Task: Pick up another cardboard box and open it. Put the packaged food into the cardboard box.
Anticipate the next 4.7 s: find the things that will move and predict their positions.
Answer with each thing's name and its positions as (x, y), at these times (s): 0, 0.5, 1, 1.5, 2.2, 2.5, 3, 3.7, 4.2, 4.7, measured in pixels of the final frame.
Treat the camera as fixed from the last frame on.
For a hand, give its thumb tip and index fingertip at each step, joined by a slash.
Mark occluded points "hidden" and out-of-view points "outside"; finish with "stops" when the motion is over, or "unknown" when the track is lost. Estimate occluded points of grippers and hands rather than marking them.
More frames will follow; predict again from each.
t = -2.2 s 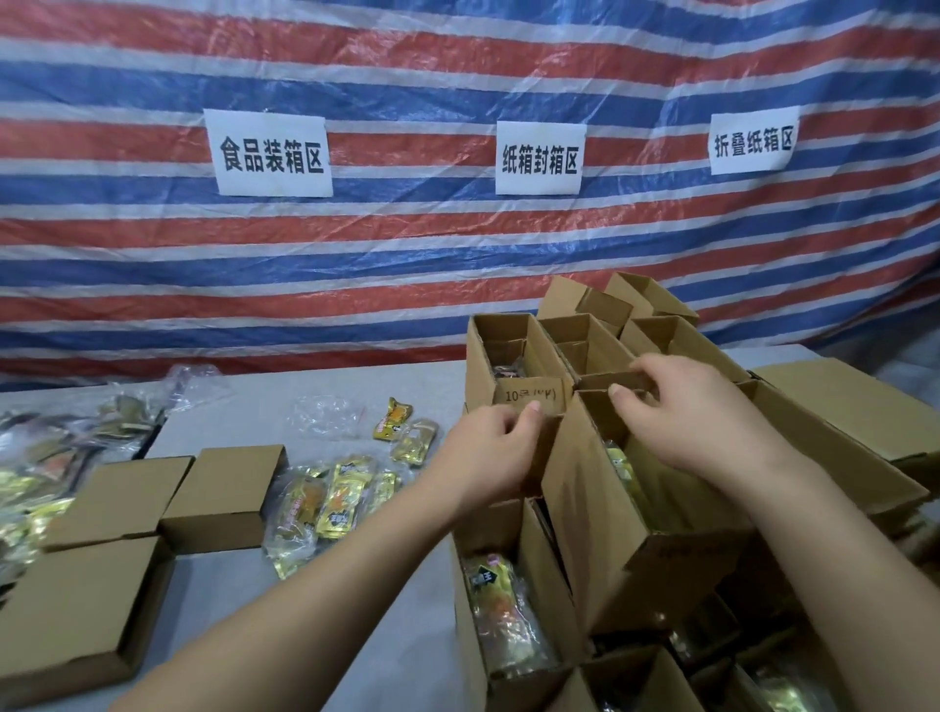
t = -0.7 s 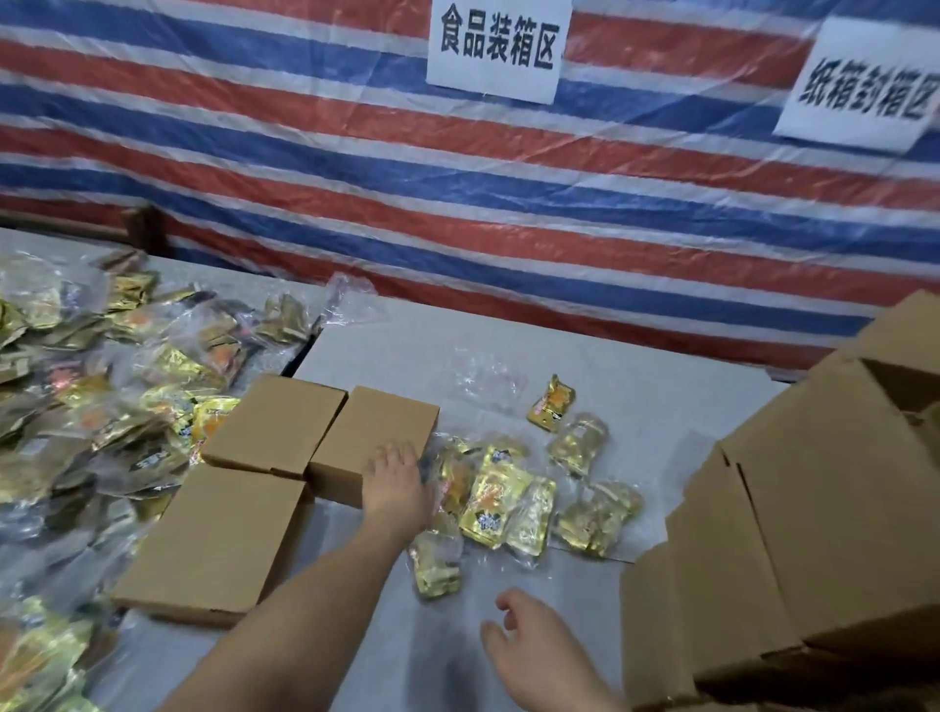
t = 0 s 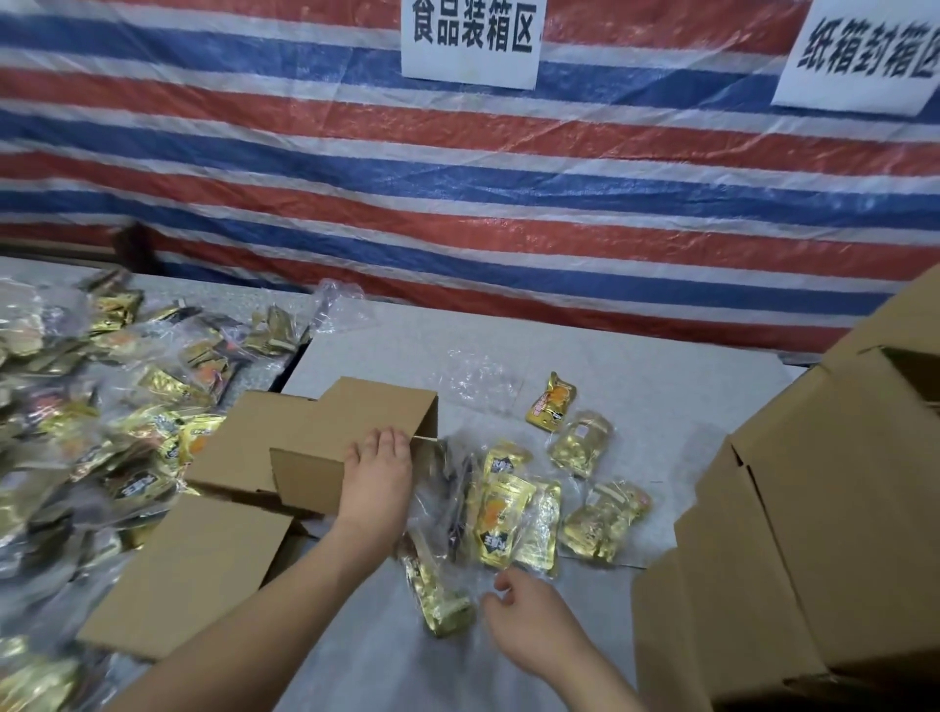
small brown cardboard box: (352, 443) outside outside outside outside outside outside outside outside outside
clear bag of gold snack packets: (438, 595) (438, 595) (438, 595) (450, 604) (423, 592) (496, 651) outside outside outside outside
left hand: (390, 479)/(391, 421) (373, 658)/(411, 670) outside (463, 587)/(428, 588) (460, 644)/(448, 594) (460, 710)/(443, 622) outside outside outside outside
right hand: (485, 589)/(487, 587) (558, 579)/(537, 594) outside (539, 644)/(553, 692) (388, 589)/(424, 552) (452, 635)/(477, 597) outside outside outside outside

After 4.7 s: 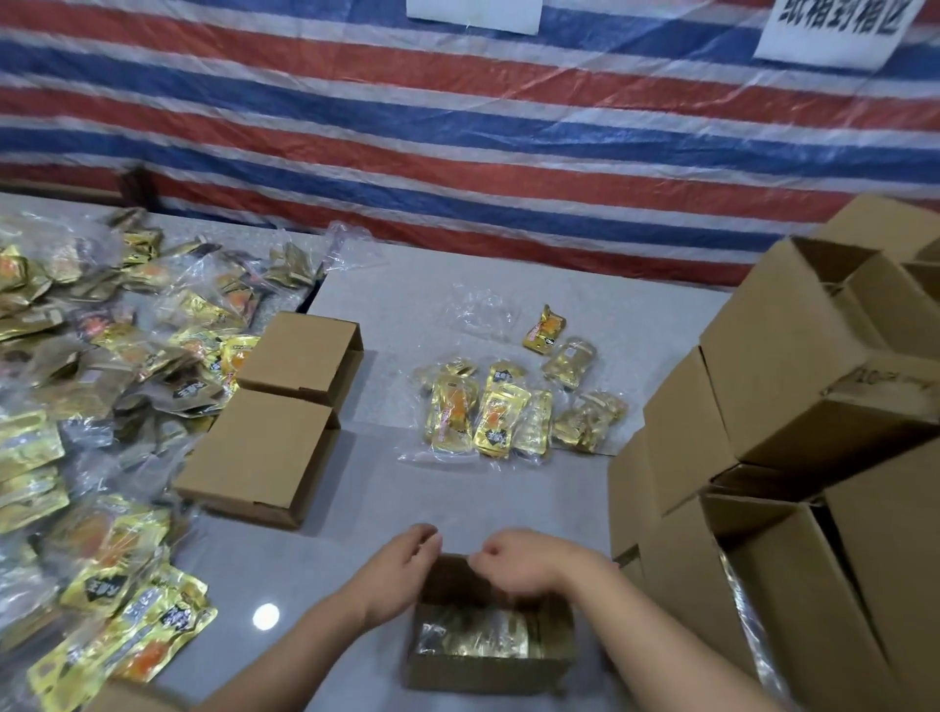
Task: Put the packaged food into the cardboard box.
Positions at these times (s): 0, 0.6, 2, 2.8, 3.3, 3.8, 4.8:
small brown cardboard box: (489, 627) (483, 611) (483, 611) (489, 629) (490, 628) (479, 639) (764, 459)
clear bag of gold snack packets: (451, 411) (452, 408) (531, 463) (458, 633) (457, 629) (482, 648) (836, 480)
left hand: (439, 536)/(443, 534) (452, 432)/(411, 433) (441, 552)/(428, 511) (432, 577)/(438, 559) (435, 579)/(438, 556) (450, 569)/(457, 549) (801, 393)/(760, 459)
right hand: (470, 553)/(489, 580) (507, 444)/(515, 451) (492, 510)/(524, 438) (468, 671)/(466, 630) (474, 642)/(495, 639) (506, 586)/(502, 553) outside

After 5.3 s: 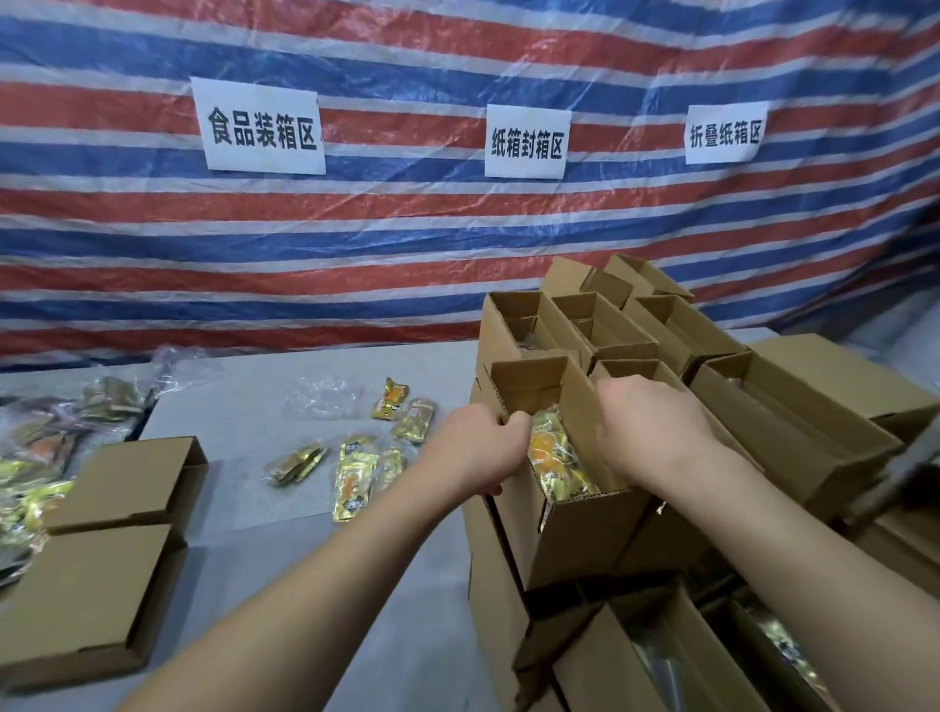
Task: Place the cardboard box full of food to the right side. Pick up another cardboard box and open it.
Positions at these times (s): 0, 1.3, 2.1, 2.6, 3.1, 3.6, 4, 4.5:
small brown cardboard box: (561, 470) (573, 514) (583, 495) (596, 490) (574, 502) stops
small brown cardboard box: hidden hidden hidden hidden hidden outside outside (289, 680)
clear bag of gold snack packets: (557, 458) (562, 512) (569, 484) (571, 481) hidden hidden hidden hidden
left hand: (516, 413)/(506, 458) (511, 427)/(495, 470) (524, 376)/(504, 440) (482, 390)/(471, 455) (262, 525)/(253, 553) outside outside (310, 654)/(298, 646)
right hand: (610, 420)/(597, 400) (599, 420)/(594, 423) (584, 390)/(588, 384) (551, 366)/(569, 351) (269, 450)/(290, 441) (272, 613)/(286, 598) (249, 695)/(240, 662) (373, 625)/(367, 628)

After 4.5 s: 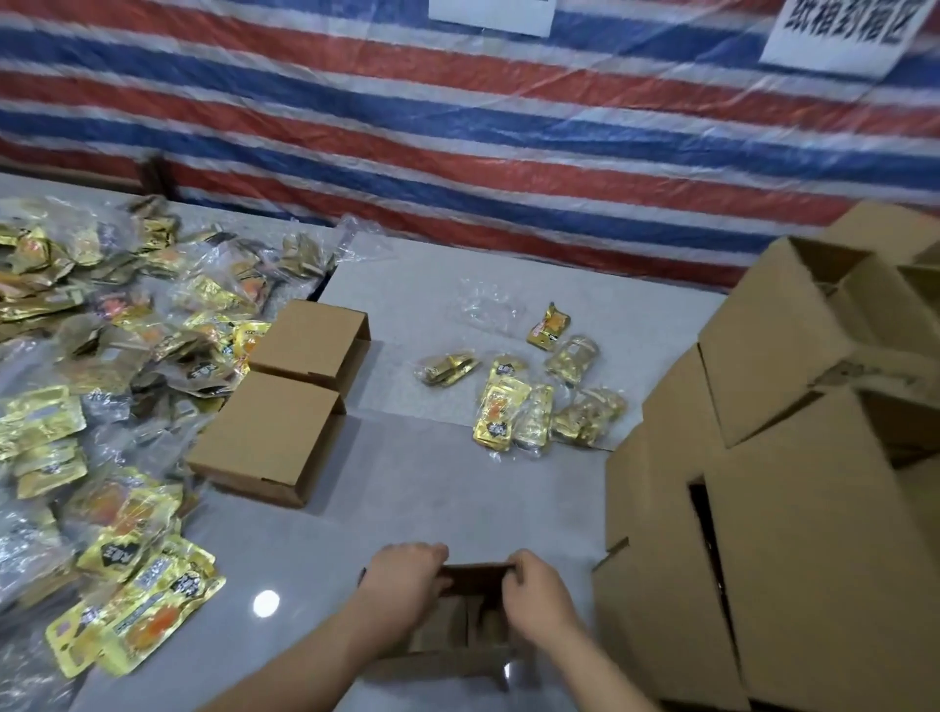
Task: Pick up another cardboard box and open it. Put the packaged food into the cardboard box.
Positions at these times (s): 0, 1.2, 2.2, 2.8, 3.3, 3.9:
small brown cardboard box: (444, 620) hidden (433, 626) (444, 633) (458, 627) (462, 629)
clear bag of gold snack packets: (499, 411) (498, 407) (436, 561) (416, 622) stops
left hand: (446, 573)/(434, 557) (515, 425)/(477, 412) (386, 566)/(398, 560) (389, 556)/(400, 558) (394, 555)/(404, 561) (396, 561)/(408, 566)
right hand: (511, 572)/(501, 570) (537, 477)/(530, 475) (425, 595)/(428, 534) (395, 643)/(394, 643) (428, 628)/(432, 636) (429, 616)/(427, 618)

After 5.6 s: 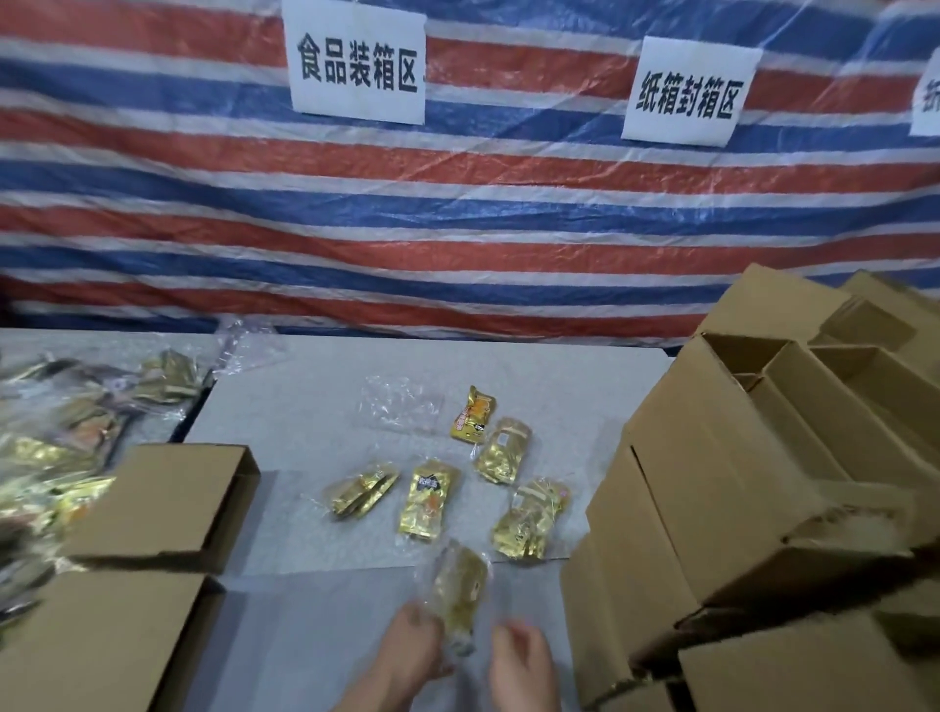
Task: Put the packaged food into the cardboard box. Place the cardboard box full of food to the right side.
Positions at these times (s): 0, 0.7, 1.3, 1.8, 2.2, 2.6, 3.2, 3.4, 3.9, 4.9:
small brown cardboard box: hidden outside outside outside outside outside outside outside (526, 636) (547, 638)
small brown cardboard box: (103, 643) (103, 643) (103, 643) (103, 643) (103, 643) (103, 643) (103, 643) (103, 643) (103, 643) (86, 681)
clear bag of gold snack packets: hidden outside outside outside outside outside outside outside (523, 651) (540, 629)

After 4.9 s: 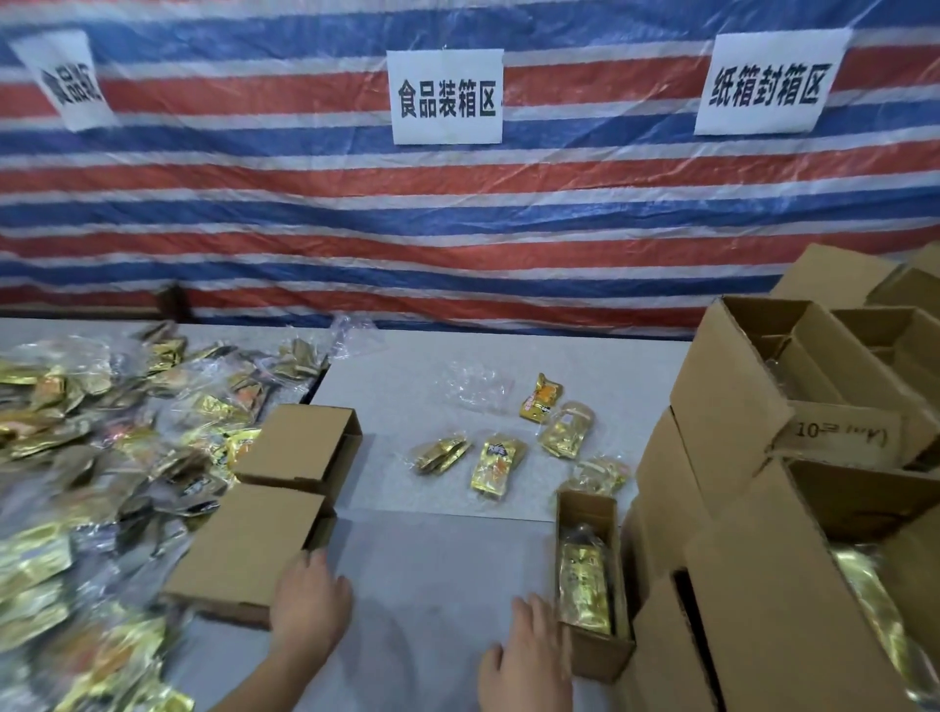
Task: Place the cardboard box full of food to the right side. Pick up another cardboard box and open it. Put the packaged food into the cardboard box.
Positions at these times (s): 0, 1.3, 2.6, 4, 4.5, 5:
small brown cardboard box: (250, 552) outside hidden outside outside (410, 678)
clear bag of gold snack packets: (496, 465) (496, 465) (495, 461) (387, 685) outside (389, 711)
left hand: (339, 581)/(324, 576) (358, 632)/(380, 637) (496, 486)/(474, 466) (363, 621)/(369, 601) (376, 656)/(388, 667) (379, 628)/(385, 631)
right hand: outside/(502, 650) (465, 632)/(456, 626) (511, 524)/(503, 522) (378, 711)/(378, 670) outside/(397, 708) (396, 698)/outside

